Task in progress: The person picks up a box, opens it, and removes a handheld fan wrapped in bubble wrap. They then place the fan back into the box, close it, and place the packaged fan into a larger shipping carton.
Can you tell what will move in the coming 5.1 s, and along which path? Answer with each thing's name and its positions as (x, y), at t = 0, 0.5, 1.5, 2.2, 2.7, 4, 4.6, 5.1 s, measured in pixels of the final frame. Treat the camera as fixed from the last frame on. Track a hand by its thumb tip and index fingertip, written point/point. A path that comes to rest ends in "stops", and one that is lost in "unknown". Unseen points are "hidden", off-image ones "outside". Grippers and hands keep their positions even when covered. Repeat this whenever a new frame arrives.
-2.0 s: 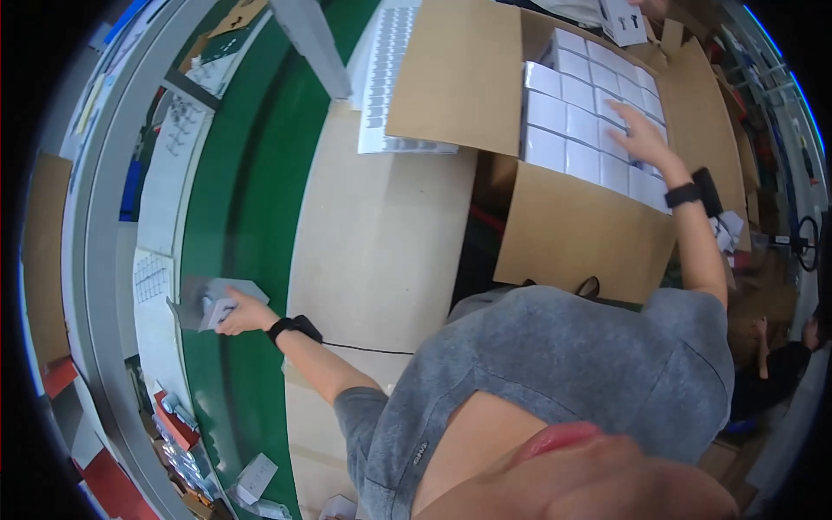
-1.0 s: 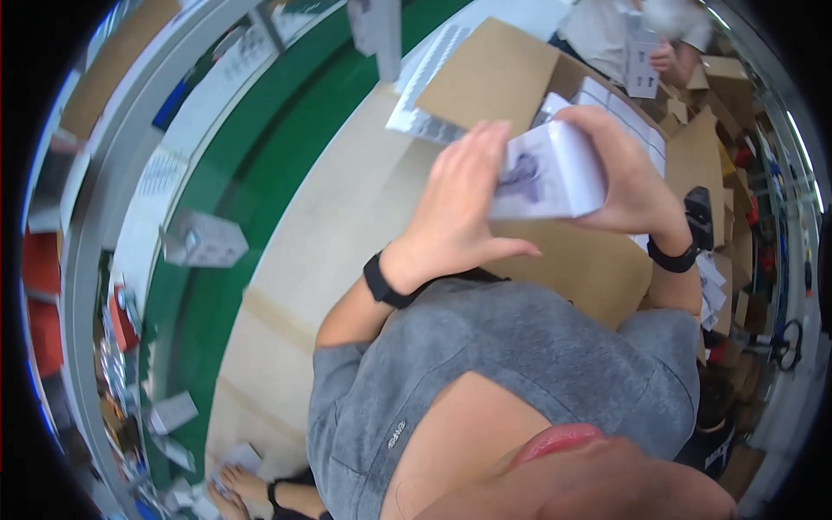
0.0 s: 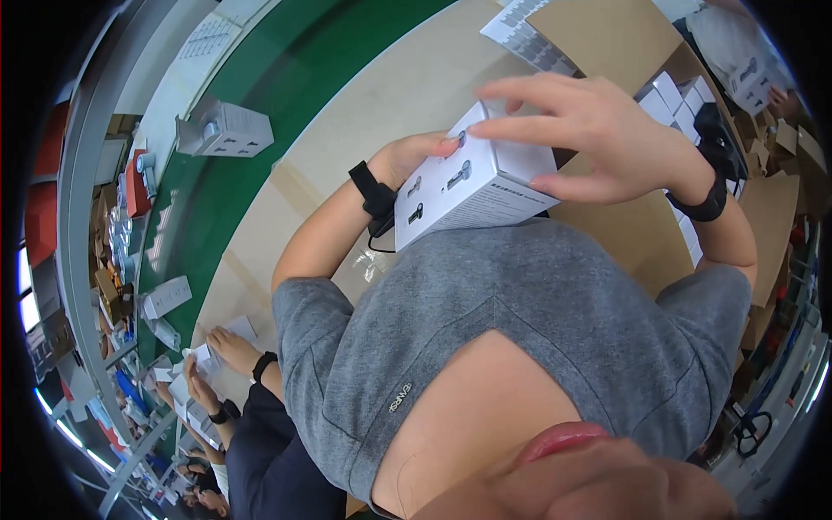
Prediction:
small white fan box: (471, 179) (484, 181) (490, 180) (467, 149) (456, 117) (468, 108) (464, 102) (473, 116)
left hand: (450, 139)/(491, 148) (452, 149)/(485, 159) (492, 207)/(487, 149) (468, 178)/(479, 112) (474, 145)/(451, 88) (458, 126)/(454, 103) (474, 133)/(474, 109) (465, 123)/(469, 108)
right hand: (555, 180)/(493, 118) (553, 186)/(502, 151) (520, 199)/(488, 156) (532, 157)/(508, 136) (478, 99)/(468, 71) (488, 115)/(472, 106) (498, 110)/(481, 93) (509, 130)/(499, 126)

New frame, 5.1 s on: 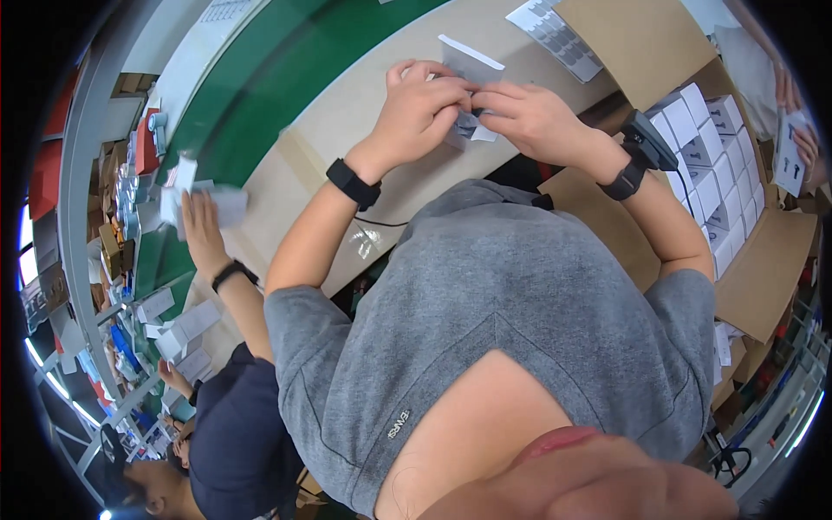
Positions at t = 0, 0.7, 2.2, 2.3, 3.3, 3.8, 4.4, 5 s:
small white fan box: (468, 104) (440, 99) (255, 45) (249, 40) (229, 54) stops
small white fan box: hidden hidden (683, 183) (683, 183) (692, 173) (624, 119) (544, 120) (501, 163)
left hand: (461, 109)/(468, 95) (437, 95)/(441, 76) (261, 41)/(251, 37) (260, 40)/(250, 35) (526, 112)/(539, 95) (605, 174)/(606, 63) (544, 136)/(544, 62) (494, 198)/(549, 136)
right hand: (507, 122)/(497, 117) (491, 117)/(483, 110) (696, 177)/(710, 161) (685, 177)/(704, 159) (688, 182)/(711, 146) (652, 164)/(664, 57) (568, 125)/(566, 54) (565, 152)/(569, 136)

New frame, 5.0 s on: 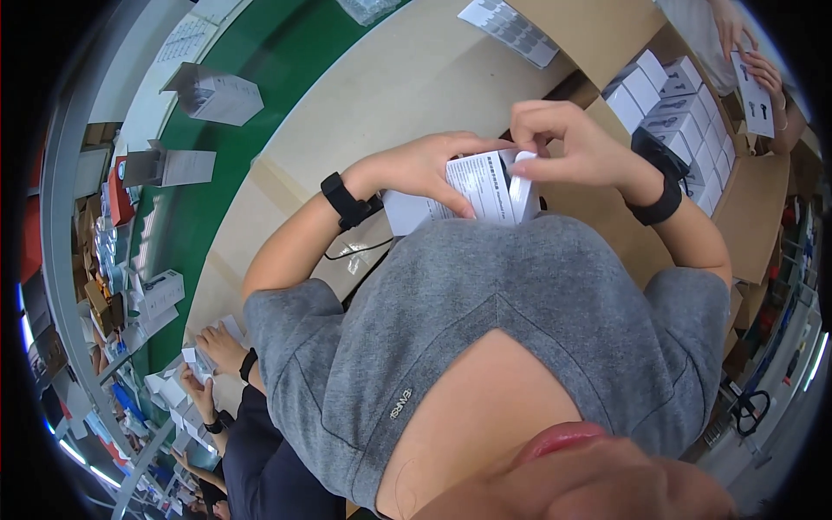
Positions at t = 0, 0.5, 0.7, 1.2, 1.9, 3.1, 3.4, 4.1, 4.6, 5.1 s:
small white fan box: (468, 191) (472, 121) (481, 114) (467, 119) (477, 123) outside outside (274, 11) stops
small white fan box: (635, 121) (635, 121) (635, 121) (635, 121) (635, 121) (635, 121) (635, 121) (637, 123) (635, 112) (710, 132)
left hand: (468, 226)/(512, 149) (461, 170)/(444, 90) (464, 137)/(450, 92) (433, 86)/(428, 97) (473, 147)/(459, 144) (468, 39)/outside outside (490, 103)/(494, 88) (560, 176)/(565, 167) (622, 174)/(641, 135)
right hand: (529, 168)/(531, 151) (476, 96)/(460, 70) (509, 54)/(497, 44) (514, 141)/(498, 115) (490, 119)/(493, 106) (630, 49)/(642, 10) (687, 160)/(697, 137) (628, 148)/(638, 118) (623, 128)/(628, 95) (686, 153)/(708, 108)

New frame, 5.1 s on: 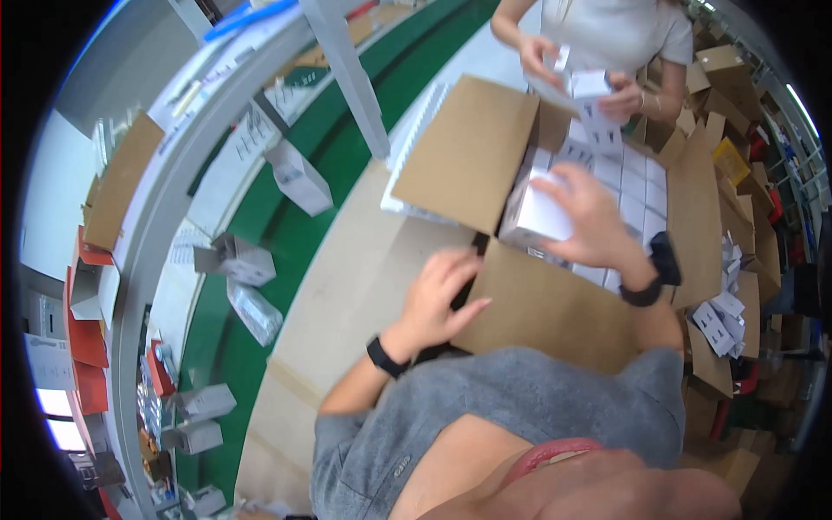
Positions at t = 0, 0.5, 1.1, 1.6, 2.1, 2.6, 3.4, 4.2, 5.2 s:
small white fan box: (538, 211) (480, 267) (375, 351) (383, 274) (422, 236) (390, 243) (397, 244) (405, 242) (419, 242)
left hand: (488, 302)/(482, 263) (490, 318)/(472, 222) (392, 381)/(375, 296) (407, 303)/(361, 252) (442, 254)/(433, 204) (428, 254)/(421, 206) (426, 285)/(398, 227) (416, 267)/(409, 251) (412, 254)/(411, 234)
right hand: (553, 237)/(538, 184) (548, 258)/(508, 203) (426, 355)/(379, 320) (526, 298)/(525, 295) (475, 211)/(454, 193) (448, 231)/(426, 209) (457, 222)/(445, 209) (412, 217)/(417, 219) (424, 258)/(425, 258)

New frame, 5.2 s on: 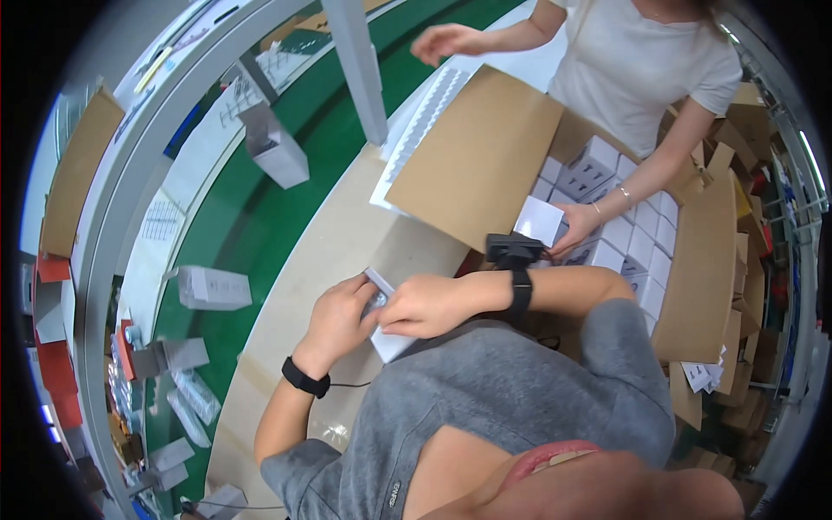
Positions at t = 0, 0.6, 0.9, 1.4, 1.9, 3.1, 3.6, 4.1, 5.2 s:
small white fan box: (387, 316) (368, 296) (335, 294) (307, 309) (319, 303) (375, 250) (291, 127) (300, 149) (321, 131)
left hand: (380, 316)/(380, 290) (372, 308)/(359, 306) (365, 296)/(359, 297) (362, 299)/(358, 302) (369, 296)/(366, 292) (425, 275)/(388, 218) (324, 136)/(283, 144) (325, 176)/(302, 180) (495, 237)/(491, 222)
right hand: (394, 336)/(396, 332) (386, 305)/(388, 281) (393, 272)/(397, 267) (386, 279)/(370, 281) (393, 276)/(377, 269) (458, 233)/(435, 210) (581, 106)/(572, 73) (604, 195)/(604, 190) (579, 223)/(573, 209)

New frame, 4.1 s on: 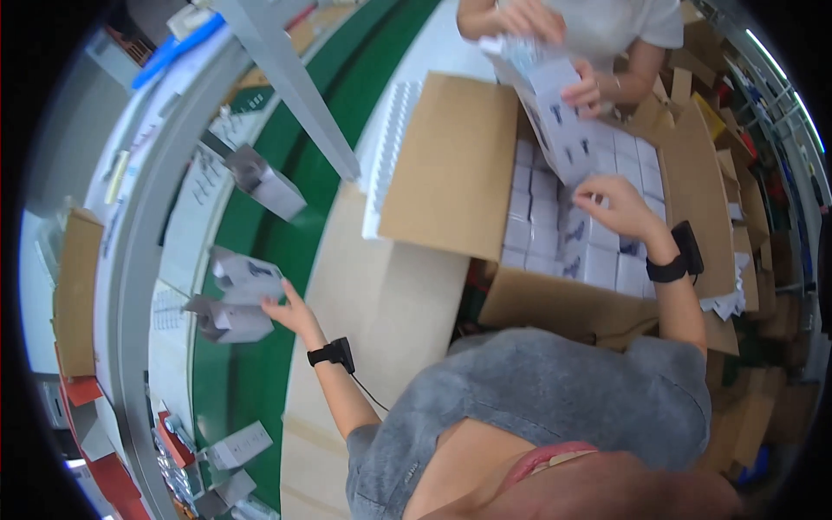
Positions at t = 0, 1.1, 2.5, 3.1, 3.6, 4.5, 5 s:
small white fan box: hidden (572, 222) (549, 128) (475, 199) (464, 188) (468, 205) (443, 222)
left hand: (288, 278)/(269, 288) (482, 292)/(471, 276) (518, 225)/(490, 184) (496, 222)/(449, 171) (485, 211)/(451, 157) (486, 240)/(445, 196) (446, 252)/(417, 204)
right hand: (587, 198)/(585, 190) (567, 228)/(556, 215) (562, 140)/(546, 89) (498, 179)/(453, 149) (482, 172)/(449, 162) (494, 189)/(468, 183) (463, 200)/(446, 188)

